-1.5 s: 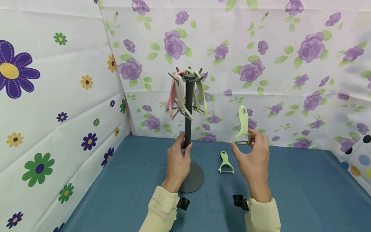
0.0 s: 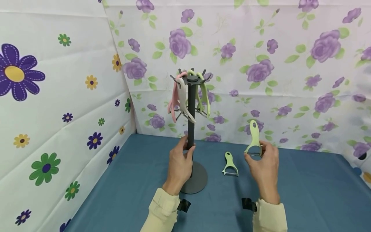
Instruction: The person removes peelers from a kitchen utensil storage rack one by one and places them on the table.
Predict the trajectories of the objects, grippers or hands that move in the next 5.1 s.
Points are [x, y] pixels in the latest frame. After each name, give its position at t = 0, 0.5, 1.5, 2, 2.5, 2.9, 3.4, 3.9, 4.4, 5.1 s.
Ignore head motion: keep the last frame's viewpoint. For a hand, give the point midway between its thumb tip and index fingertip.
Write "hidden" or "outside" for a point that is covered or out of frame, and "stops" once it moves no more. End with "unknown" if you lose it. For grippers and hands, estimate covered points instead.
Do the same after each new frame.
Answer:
light green peeler: [254, 138] [255, 142] [250, 147] [252, 147] [253, 149] [249, 150] [248, 152] [247, 156] [250, 158] [248, 162]
right hand: [249, 147] [250, 150] [249, 157] [251, 158] [251, 160] [248, 161] [246, 163] [244, 166] stops

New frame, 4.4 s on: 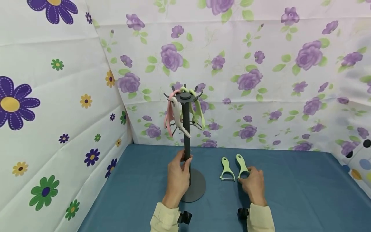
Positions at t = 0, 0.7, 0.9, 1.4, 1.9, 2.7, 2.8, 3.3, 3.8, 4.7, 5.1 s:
light green peeler: [243, 166] [241, 170] [242, 169] [244, 176] stops
light green peeler: [199, 111] [199, 111] [199, 111] [199, 111] [199, 111] [199, 111] [199, 111] [199, 111] [199, 111] [204, 119] [206, 117]
left hand: [190, 154] [189, 153] [190, 154] [190, 154] [189, 149] [190, 141] [190, 142] [191, 147] stops
right hand: [240, 172] [240, 172] [239, 173] [236, 157] [224, 139] [216, 132] [215, 131] [211, 130] [203, 130] stops

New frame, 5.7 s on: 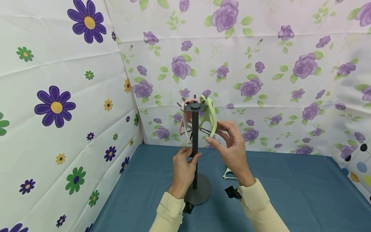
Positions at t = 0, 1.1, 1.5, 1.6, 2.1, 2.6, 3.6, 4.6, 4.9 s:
light green peeler: [213, 117] [222, 124] [226, 127] [229, 127] [235, 130] [239, 133] [248, 141] [256, 148] [257, 150]
right hand: [208, 130] [215, 136] [219, 138] [221, 139] [228, 141] [232, 143] [241, 150] [249, 155] [250, 157]

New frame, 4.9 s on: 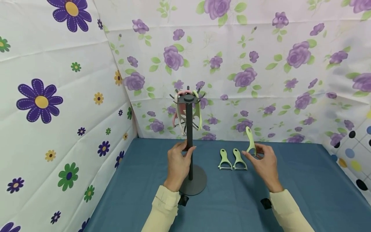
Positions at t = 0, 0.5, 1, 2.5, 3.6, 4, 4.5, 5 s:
light green peeler: [251, 141] [253, 144] [253, 147] [253, 152] [253, 155] [254, 156] stops
right hand: [244, 148] [246, 150] [247, 153] [248, 157] [248, 160] stops

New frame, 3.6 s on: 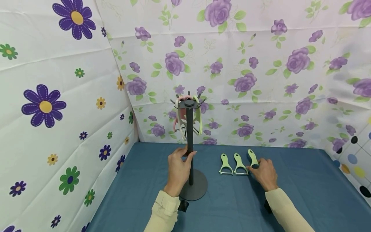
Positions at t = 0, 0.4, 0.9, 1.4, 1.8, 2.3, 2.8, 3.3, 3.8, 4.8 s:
right hand: [249, 164] [249, 165] [250, 165] [251, 166] [251, 166] [251, 166] [251, 164] [251, 158] [244, 155] [240, 151]

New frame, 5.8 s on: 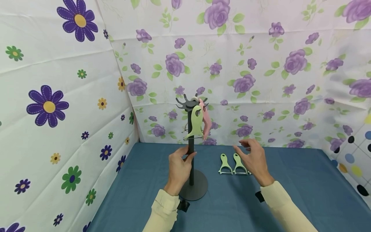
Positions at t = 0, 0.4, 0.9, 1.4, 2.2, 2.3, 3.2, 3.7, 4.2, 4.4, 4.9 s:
right hand: [233, 144] [232, 141] [230, 138] [226, 135] [220, 132] [218, 131] [211, 126] [208, 126] [205, 126] stops

